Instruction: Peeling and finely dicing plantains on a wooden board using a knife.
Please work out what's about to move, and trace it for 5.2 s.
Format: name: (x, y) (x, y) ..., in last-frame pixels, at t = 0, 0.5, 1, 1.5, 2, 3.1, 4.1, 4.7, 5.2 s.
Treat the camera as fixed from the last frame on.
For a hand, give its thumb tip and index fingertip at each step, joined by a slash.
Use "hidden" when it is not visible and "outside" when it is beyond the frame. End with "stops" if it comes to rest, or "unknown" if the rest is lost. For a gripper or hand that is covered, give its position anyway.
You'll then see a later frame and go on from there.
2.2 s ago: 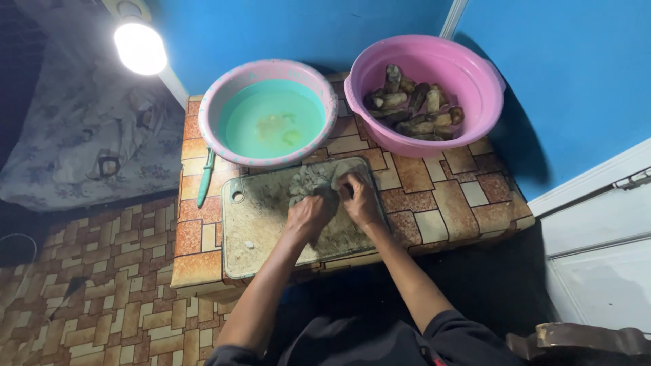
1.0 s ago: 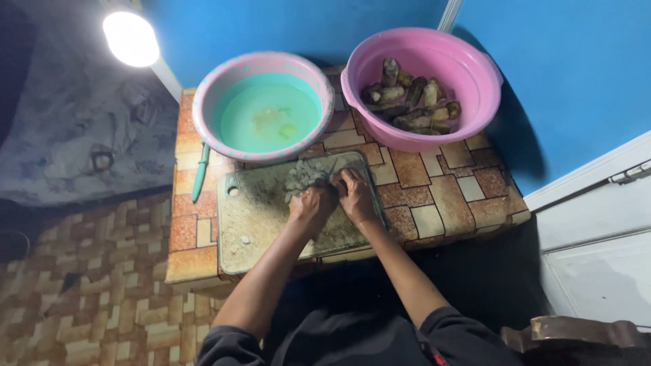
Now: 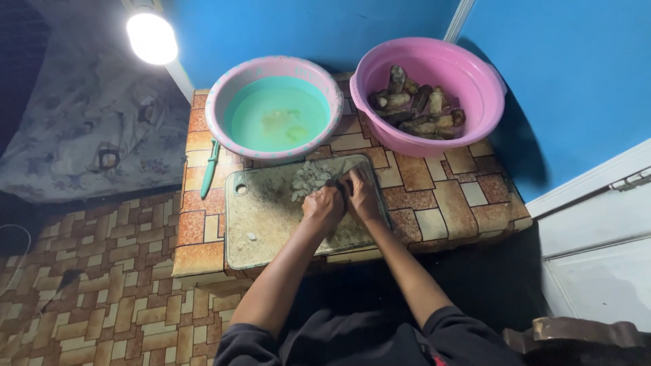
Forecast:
large teal knife: (334, 185) (331, 185) (298, 205) (269, 206) (261, 224) stops
large dark-bladed knife: hidden hidden hidden hidden hidden hidden hidden outside (187, 230)
left hand: (337, 198)/(337, 199) (333, 206)/(332, 200) (296, 234)/(290, 210) (273, 214)/(261, 202) (209, 214)/(198, 205) (102, 279)/(101, 268) (19, 358)/(20, 349) outside (193, 252)/(178, 234)

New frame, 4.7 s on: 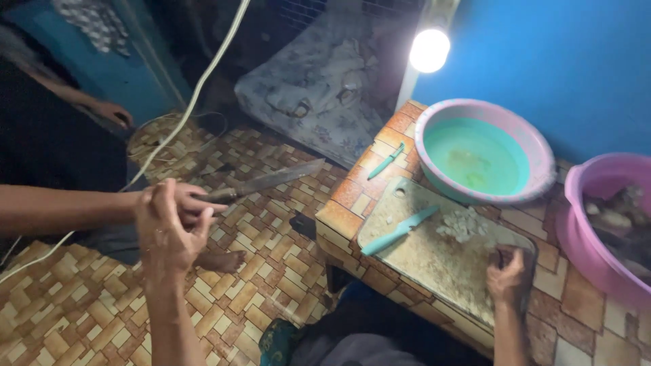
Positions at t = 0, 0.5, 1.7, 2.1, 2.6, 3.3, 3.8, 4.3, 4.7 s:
large dark-bladed knife: (254, 185) (360, 195) (475, 255) (474, 257) (481, 256) (473, 255) (480, 248) (479, 254) (486, 251)
short dark plantain piece: (498, 258) (501, 259) (508, 256) stops
left hand: (205, 203)/(169, 180) (348, 213)/(350, 193) (445, 277)/(453, 265) (446, 276)/(452, 269) (453, 272)/(459, 266) (447, 270)/(455, 259) (458, 260)/(459, 258) stops
right hand: (498, 257)/(499, 252) (497, 248)/(503, 248) (499, 248)/(499, 243) (506, 246)/(504, 248) (503, 252)/(502, 250) (502, 249)/(503, 250) (502, 248)/(504, 248) (514, 251)/(507, 248) (503, 250)/(506, 250)

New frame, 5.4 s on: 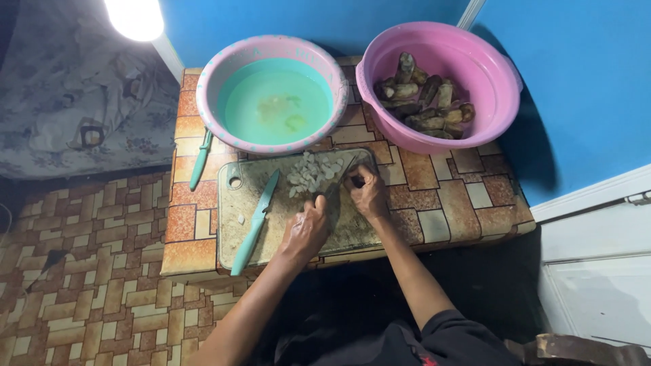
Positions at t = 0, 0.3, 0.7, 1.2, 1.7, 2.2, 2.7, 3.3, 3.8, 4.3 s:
large dark-bladed knife: (331, 191) (333, 187) (326, 185) (334, 186) (333, 182) (315, 193) (317, 195) (319, 188) stops
short dark plantain piece: (356, 181) (356, 181) (356, 180) (357, 179) (358, 179) (345, 176) stops
left hand: (323, 218)/(319, 210) (325, 212)/(323, 207) (320, 213)/(319, 199) (323, 215)/(323, 204) (328, 216)/(325, 195) (322, 228)/(310, 214) (316, 224)/(312, 215) (313, 220)/(311, 210) (316, 221)/(311, 204) (316, 223)/(313, 211)
right hand: (347, 176)/(348, 175) (346, 177)/(347, 175) (347, 178)/(348, 177) (347, 177)/(349, 175) (349, 178)/(350, 175) (333, 173)/(333, 169) (330, 175)/(332, 170) (330, 172)/(331, 167) (333, 174)/(333, 169) (334, 177)/(334, 172)

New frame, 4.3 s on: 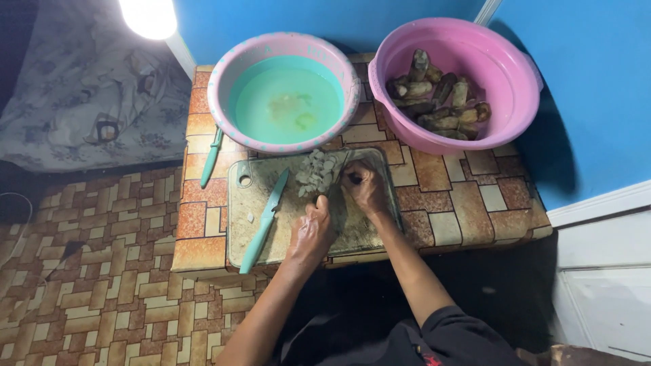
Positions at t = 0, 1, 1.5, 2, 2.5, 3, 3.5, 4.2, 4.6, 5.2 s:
left hand: (325, 224)/(322, 212) (328, 225)/(327, 212) (331, 208)/(331, 205) (327, 227)/(325, 209) (329, 218)/(328, 207) (328, 224)/(324, 204) (329, 218)/(329, 207) (335, 226)/(331, 210) (328, 225)/(329, 212) (329, 218)/(327, 203)

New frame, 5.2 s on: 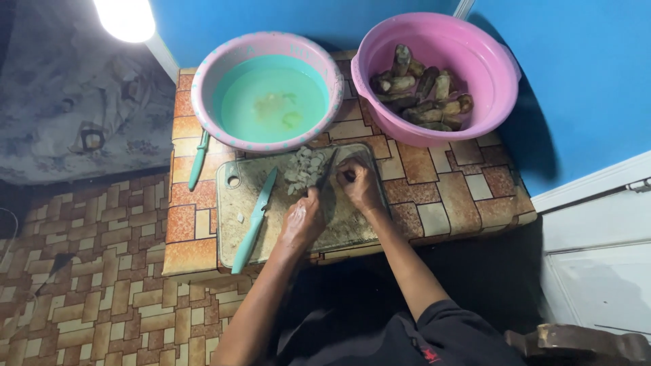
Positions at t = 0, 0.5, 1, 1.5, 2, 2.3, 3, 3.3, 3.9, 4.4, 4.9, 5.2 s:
large dark-bladed knife: (321, 183) (326, 188) (330, 186) (327, 188) (327, 193) (329, 187) (328, 190) (329, 190) (328, 188) (300, 204) (282, 230) (273, 231)
pile of diced plantain: (305, 170) (305, 170) (305, 170) (305, 170) (305, 170) (305, 170) (305, 170) (305, 170) (305, 170) (305, 170) (302, 168) (291, 167)
left hand: (317, 215)/(315, 200) (317, 224)/(318, 211) (322, 214)/(320, 198) (323, 222)/(320, 208) (322, 225)/(318, 212) (320, 222)/(318, 207) (322, 227)/(318, 211) (322, 224)/(319, 210) (321, 223)/(317, 202) (289, 234)/(285, 207) (274, 263)/(272, 241) (268, 262)/(269, 245)
right hand: (337, 172)/(338, 169) (338, 172)/(340, 169) (339, 174)/(340, 172) (340, 172)/(340, 171) (341, 172)/(342, 170) (340, 173)/(341, 173) (341, 173)/(344, 171) (341, 174)/(345, 172) (342, 172)/(344, 171) (330, 174)/(309, 179) (326, 166)/(317, 142) (311, 180)/(293, 139)

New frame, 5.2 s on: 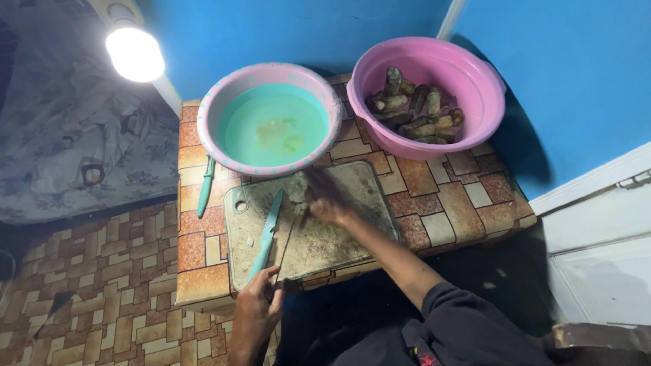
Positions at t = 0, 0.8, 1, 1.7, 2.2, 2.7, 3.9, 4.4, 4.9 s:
large dark-bladed knife: (284, 254) (309, 240) (308, 240) (298, 237) (310, 229) (327, 219) (326, 211) (329, 219) (335, 201)
pale yellowish plantain piece: (433, 102) (433, 96) (433, 95) (369, 140) (344, 196) stops
left hand: (281, 286)/(281, 268) (314, 262)/(315, 262) (313, 262)/(314, 259) (307, 252)/(305, 258) (312, 256)/(311, 250) (321, 254)/(318, 239) (334, 242)/(322, 229) (324, 251)/(322, 241) (334, 225)/(331, 219)
right hand: (318, 202)/(296, 163) (424, 78)/(423, 81) (428, 95)/(434, 105) (377, 149)/(368, 140) (339, 203)/(341, 184) (345, 194)/(345, 180) (342, 189)/(347, 182) (346, 191)/(347, 178) (342, 188)/(346, 184)

